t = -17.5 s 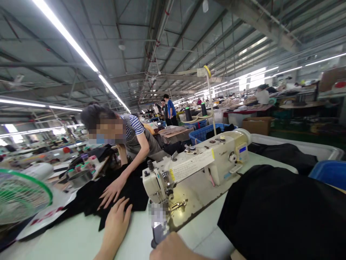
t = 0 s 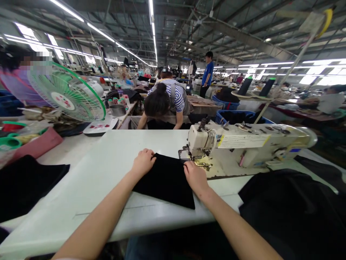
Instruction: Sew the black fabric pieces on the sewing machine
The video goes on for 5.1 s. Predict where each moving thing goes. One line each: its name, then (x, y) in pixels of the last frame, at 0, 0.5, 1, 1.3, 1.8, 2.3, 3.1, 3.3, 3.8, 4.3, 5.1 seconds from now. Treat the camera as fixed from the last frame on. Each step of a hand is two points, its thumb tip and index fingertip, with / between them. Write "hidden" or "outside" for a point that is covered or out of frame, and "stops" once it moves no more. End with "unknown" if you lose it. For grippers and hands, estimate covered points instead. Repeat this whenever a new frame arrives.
black fabric piece: (167, 179) (170, 194) (177, 198) (183, 198) (187, 195) (187, 194) (177, 187) (171, 199) (180, 194) (181, 191) (178, 159)
left hand: (154, 158)/(154, 158) (154, 172)/(153, 171) (158, 174)/(157, 168) (163, 171)/(162, 166) (164, 165)/(161, 166) (163, 165)/(154, 163) (168, 148)/(163, 147) (183, 158)/(186, 159) (190, 162)/(190, 159) (190, 160)/(190, 155) (192, 181)/(197, 179)
right hand: (185, 167)/(182, 167) (192, 176)/(192, 176) (203, 179)/(202, 175) (216, 174)/(212, 171) (218, 175)/(216, 172) (216, 175)/(215, 174) (210, 198)/(211, 190) (203, 219)/(201, 222) (213, 213)/(207, 216) (213, 215)/(205, 214) (201, 182)/(196, 180)

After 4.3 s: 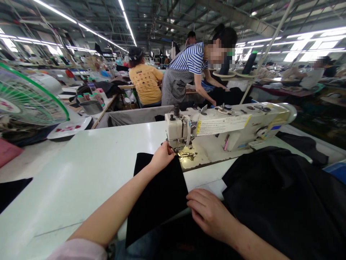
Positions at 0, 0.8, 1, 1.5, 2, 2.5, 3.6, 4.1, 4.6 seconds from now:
black fabric piece: (158, 191) (154, 156) (152, 149) (148, 142) (142, 138) stops
black fabric piece: hidden hidden hidden (290, 191) (290, 191) (302, 201) (204, 229) hidden (143, 229)
left hand: (172, 153)/(171, 148) (173, 176)/(178, 173) (171, 167)/(177, 165) (168, 154)/(171, 147) (162, 156)/(166, 155) (208, 202)/(216, 201) (155, 198)/(156, 204) unknown
right hand: (194, 208)/(186, 209) (183, 176)/(177, 174) (181, 167)/(177, 166) (217, 182)/(212, 182) (262, 198)/(263, 203) (291, 225)/(283, 228) (255, 194)/(287, 221) unknown

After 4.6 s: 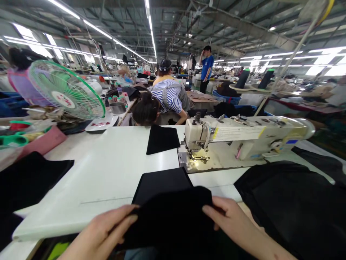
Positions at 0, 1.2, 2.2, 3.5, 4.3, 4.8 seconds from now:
black fabric piece: (169, 206) (196, 170) (196, 170) (172, 164) (174, 185) (176, 184)
left hand: (134, 215)/(136, 220) (168, 160)/(167, 166) (168, 154)/(164, 157) (159, 135)/(155, 133) (188, 155)/(188, 154) (188, 156)/(188, 153)
right hand: (203, 206)/(211, 221) (224, 162)/(222, 161) (230, 161)/(230, 159) (210, 201)/(212, 194) (207, 200)/(201, 202) (207, 202)/(199, 201)

